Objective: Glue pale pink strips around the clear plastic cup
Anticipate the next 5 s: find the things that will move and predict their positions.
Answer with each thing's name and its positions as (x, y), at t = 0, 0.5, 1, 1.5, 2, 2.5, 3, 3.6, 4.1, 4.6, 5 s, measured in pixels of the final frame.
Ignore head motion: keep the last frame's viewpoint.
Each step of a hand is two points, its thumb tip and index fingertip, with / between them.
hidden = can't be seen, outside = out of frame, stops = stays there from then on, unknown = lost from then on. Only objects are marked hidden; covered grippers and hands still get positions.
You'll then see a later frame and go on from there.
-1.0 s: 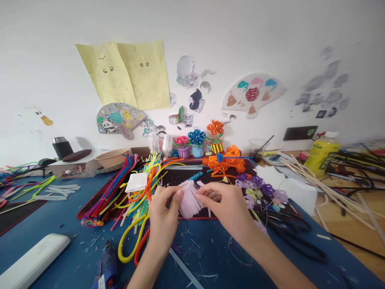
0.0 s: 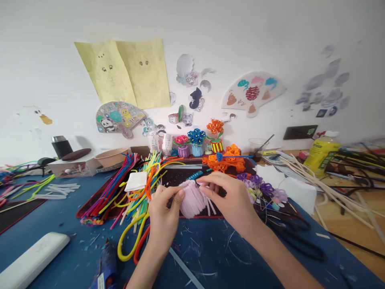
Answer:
clear plastic cup with pale pink strips: (192, 200) (194, 208) (195, 209) (193, 206) (200, 191) (199, 192) (199, 193) (195, 197) (192, 202) (194, 200) (198, 198)
left hand: (182, 191)/(185, 193) (185, 192)/(189, 196) (188, 194)/(190, 200) (183, 190)/(186, 196) (189, 197)/(190, 202) (187, 200)/(190, 202) (185, 199)/(188, 203) (182, 194)/(179, 182) (200, 220)/(188, 180) (199, 215)/(188, 188) (184, 207)/(190, 202)
right hand: (202, 188)/(196, 187) (195, 195)/(188, 191) (196, 198)/(190, 194) (192, 226)/(187, 183) (202, 194)/(193, 180) (199, 194)/(192, 185) (198, 196)/(191, 183) (199, 205)/(189, 184) (194, 218)/(189, 187) (195, 213)/(189, 184) (193, 214)/(191, 182)

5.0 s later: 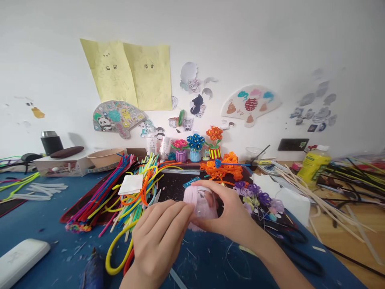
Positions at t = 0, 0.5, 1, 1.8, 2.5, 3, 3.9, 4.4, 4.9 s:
clear plastic cup with pale pink strips: (200, 206) (198, 213) (200, 206) (198, 201) (198, 202) (194, 211) (190, 216) (192, 214) (195, 210)
left hand: (185, 214)/(193, 209) (182, 205)/(184, 206) (187, 213)/(193, 210) (183, 239)/(193, 220) (191, 222)/(196, 216) (195, 210)/(193, 189) (187, 205)/(189, 195) (188, 222)/(191, 194) (196, 229)/(182, 183)
right hand: (194, 223)/(192, 188) (195, 226)/(190, 193) (193, 218)/(192, 188) (194, 218)/(195, 185) (204, 213)/(197, 187) (201, 216)/(192, 197) (195, 222)/(188, 204) (197, 223)/(192, 199) (199, 223)/(194, 192)

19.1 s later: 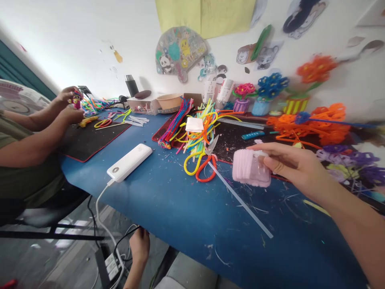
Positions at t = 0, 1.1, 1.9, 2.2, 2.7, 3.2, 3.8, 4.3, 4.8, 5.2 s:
clear plastic cup with pale pink strips: (251, 168) (259, 162) (260, 162) (259, 162) (258, 162) (256, 162) (257, 163) (258, 165) stops
blue hot glue gun: hidden hidden (134, 215) (132, 186) (141, 166) (162, 168) (157, 175) (171, 173) (168, 176) (168, 176)
right hand: (260, 159)/(250, 152) (267, 154)/(257, 146) (268, 153)/(255, 147) (265, 154)/(253, 147) (263, 153)/(249, 148) (261, 154)/(248, 150) (261, 155)/(250, 150) (262, 156)/(253, 151) stops

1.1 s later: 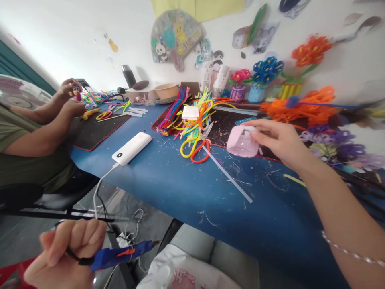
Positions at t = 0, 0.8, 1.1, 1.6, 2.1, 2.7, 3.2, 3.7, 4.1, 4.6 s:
blue hot glue gun: hidden (136, 187) (134, 165) (140, 146) (158, 148) (155, 156) (167, 155) (165, 158) stops
right hand: (249, 134)/(242, 128) (250, 133)/(241, 128) (248, 134)/(239, 129) (247, 134)/(237, 130) (246, 135)/(236, 132) (246, 136)/(238, 133) stops

